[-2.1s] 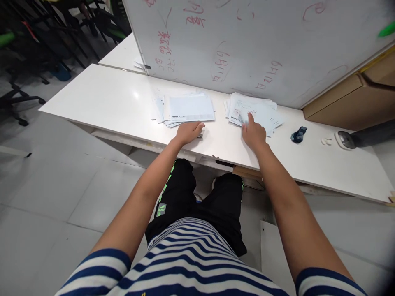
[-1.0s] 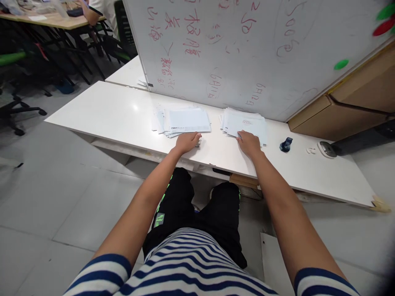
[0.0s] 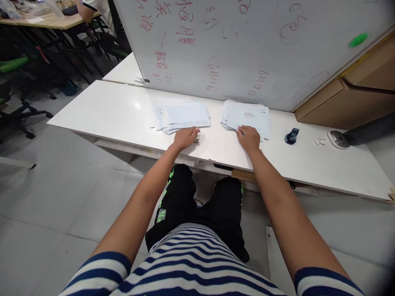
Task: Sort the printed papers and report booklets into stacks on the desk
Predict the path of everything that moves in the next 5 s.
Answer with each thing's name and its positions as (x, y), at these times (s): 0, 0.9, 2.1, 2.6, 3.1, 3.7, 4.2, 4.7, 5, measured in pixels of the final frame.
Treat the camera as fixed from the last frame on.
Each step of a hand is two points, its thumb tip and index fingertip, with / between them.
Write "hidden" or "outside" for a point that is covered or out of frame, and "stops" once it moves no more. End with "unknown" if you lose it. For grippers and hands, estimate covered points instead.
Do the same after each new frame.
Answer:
pale blue papers with red seal: (248, 118) (231, 158) (232, 167) (229, 166) (231, 173) (225, 146) (222, 140) (222, 145) (218, 176)
left hand: (197, 129)/(199, 133) (213, 142)/(218, 151) (205, 173)/(201, 177) (212, 174)/(210, 172) (206, 175)/(207, 172) (210, 150)/(208, 144) (209, 145)/(208, 144) (210, 150)/(208, 151) (205, 177)/(204, 172)
right hand: (239, 131)/(238, 128) (227, 174)/(222, 171) (225, 186)/(221, 179) (219, 186)/(217, 178) (251, 175)/(254, 167) (236, 156)/(237, 148) (233, 155)/(230, 150) (232, 158)/(230, 154) (228, 189)/(226, 189)

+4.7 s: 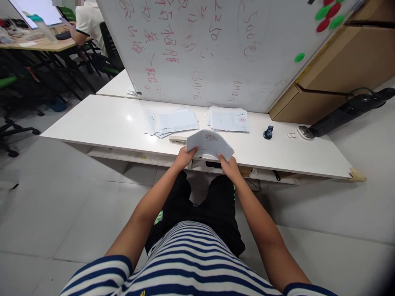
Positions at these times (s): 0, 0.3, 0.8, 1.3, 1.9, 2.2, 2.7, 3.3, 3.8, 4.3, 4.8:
pale blue papers with red seal: (210, 143) (209, 171) (210, 160) (207, 159) (205, 158) (204, 158) (209, 163) (218, 167) stops
left hand: (199, 148)/(198, 150) (197, 173)/(196, 169) (181, 137)/(180, 134) (186, 139)/(189, 137) (186, 141)/(190, 137) (187, 143)/(190, 137) (184, 134)/(189, 138) stops
right hand: (219, 153)/(218, 151) (218, 181)/(217, 183) (218, 169)/(219, 170) (215, 167)/(216, 168) (212, 165)/(213, 166) (211, 166)/(212, 167) (217, 171)/(216, 170) (227, 176)/(225, 171) stops

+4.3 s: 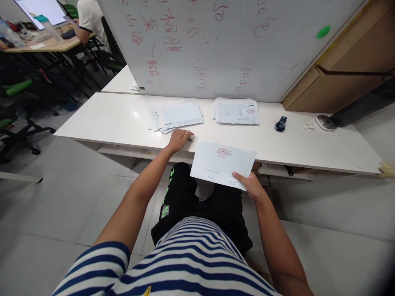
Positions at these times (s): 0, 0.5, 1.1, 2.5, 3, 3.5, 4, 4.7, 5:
pale blue papers with red seal: (223, 164) (222, 165) (200, 108) (180, 116) stops
blue stamped form bundled with blank white sheet: (238, 113) (238, 113) (238, 113) (240, 115) (212, 134) (214, 162) (211, 156) (204, 169) (204, 170)
white printed sheet with QR code: hidden hidden hidden hidden (244, 107) (244, 107) (235, 109) (222, 156) (221, 157)
left hand: (189, 131)/(193, 136) (189, 131)/(193, 136) (190, 135)/(193, 134) (190, 136)/(188, 129) (204, 140)/(207, 137) (202, 159)/(204, 161) (200, 155)/(202, 155) (199, 157)/(206, 155) (204, 161)/(207, 158)
right hand: (233, 173)/(232, 167) (233, 173)/(231, 168) (207, 119)/(210, 118) (240, 117)/(240, 114) (204, 163)/(202, 147) (240, 125)/(234, 120) (232, 129)/(230, 129) (219, 176)/(216, 175) (218, 175)/(216, 175)

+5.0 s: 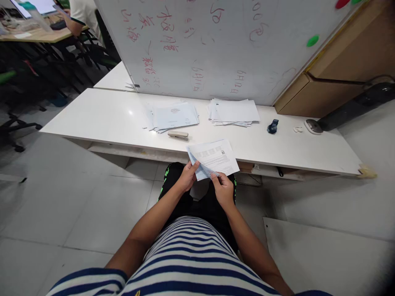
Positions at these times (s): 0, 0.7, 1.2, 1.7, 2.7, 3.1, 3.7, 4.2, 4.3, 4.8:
blue stamped form bundled with blank white sheet: (199, 170) (201, 170) (197, 156) (206, 159) (195, 154) (194, 154) (194, 155) (206, 157) (212, 156) (212, 156)
white printed sheet with QR code: (215, 157) (216, 157) (221, 160) (234, 152) (224, 153) (223, 154) (219, 155) (218, 151) (228, 135) (233, 107)
left hand: (199, 161)/(202, 158) (203, 165)/(203, 157) (202, 164)/(202, 162) (200, 165)/(197, 160) (199, 157)/(201, 159) (198, 156)/(200, 160) (200, 159)/(203, 162) (202, 163)/(203, 165) (201, 163)/(202, 166) (197, 163)/(199, 166)
right hand: (213, 175)/(211, 175) (212, 173)/(210, 173) (210, 173)/(208, 170) (232, 165)/(230, 159) (211, 177)/(219, 164) (212, 176)/(209, 170) (212, 168)/(211, 171) (226, 153)/(225, 154) (243, 136)/(243, 133) (227, 119)/(225, 113)

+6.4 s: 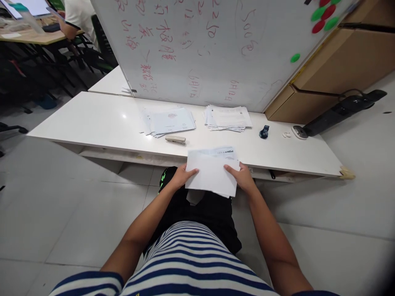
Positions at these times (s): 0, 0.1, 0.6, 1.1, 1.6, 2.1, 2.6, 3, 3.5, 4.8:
blue stamped form bundled with blank white sheet: (212, 171) (216, 154) (211, 136) (216, 143) (213, 164) (215, 144) (215, 157) (203, 158) (201, 157) (225, 171)
left hand: (199, 168)/(196, 165) (200, 159)/(198, 156) (198, 141)/(196, 138) (202, 148)/(201, 145) (197, 166)/(202, 161) (202, 149)/(199, 152) (184, 135)/(183, 127) (178, 144)/(185, 139) (177, 144)/(185, 141) (175, 145)/(184, 138)
right hand: (226, 165)/(228, 160) (232, 155)/(234, 150) (222, 141)/(223, 137) (225, 147)/(226, 144) (226, 168)/(223, 159) (223, 153)/(224, 156) (224, 164)/(224, 163) (212, 164)/(211, 162) (211, 161)/(211, 160) (238, 176)/(235, 172)

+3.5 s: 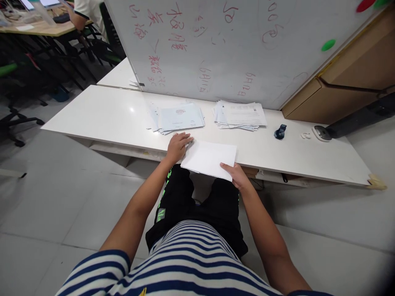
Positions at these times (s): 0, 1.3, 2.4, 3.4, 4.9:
blue stamped form bundled with blank white sheet: (210, 159) (236, 176) (175, 114) (181, 117) (181, 117)
white printed sheet with QR code: (244, 114) (244, 114) (244, 114) (243, 114) (214, 169)
left hand: (185, 143)/(193, 139) (182, 144)/(192, 137) (185, 145)/(193, 137) (182, 144)/(192, 137) (199, 164)/(199, 166)
right hand: (220, 163)/(220, 161) (249, 181)/(246, 176) (191, 114)/(192, 114) (230, 122)/(230, 124) (232, 173)/(238, 171)

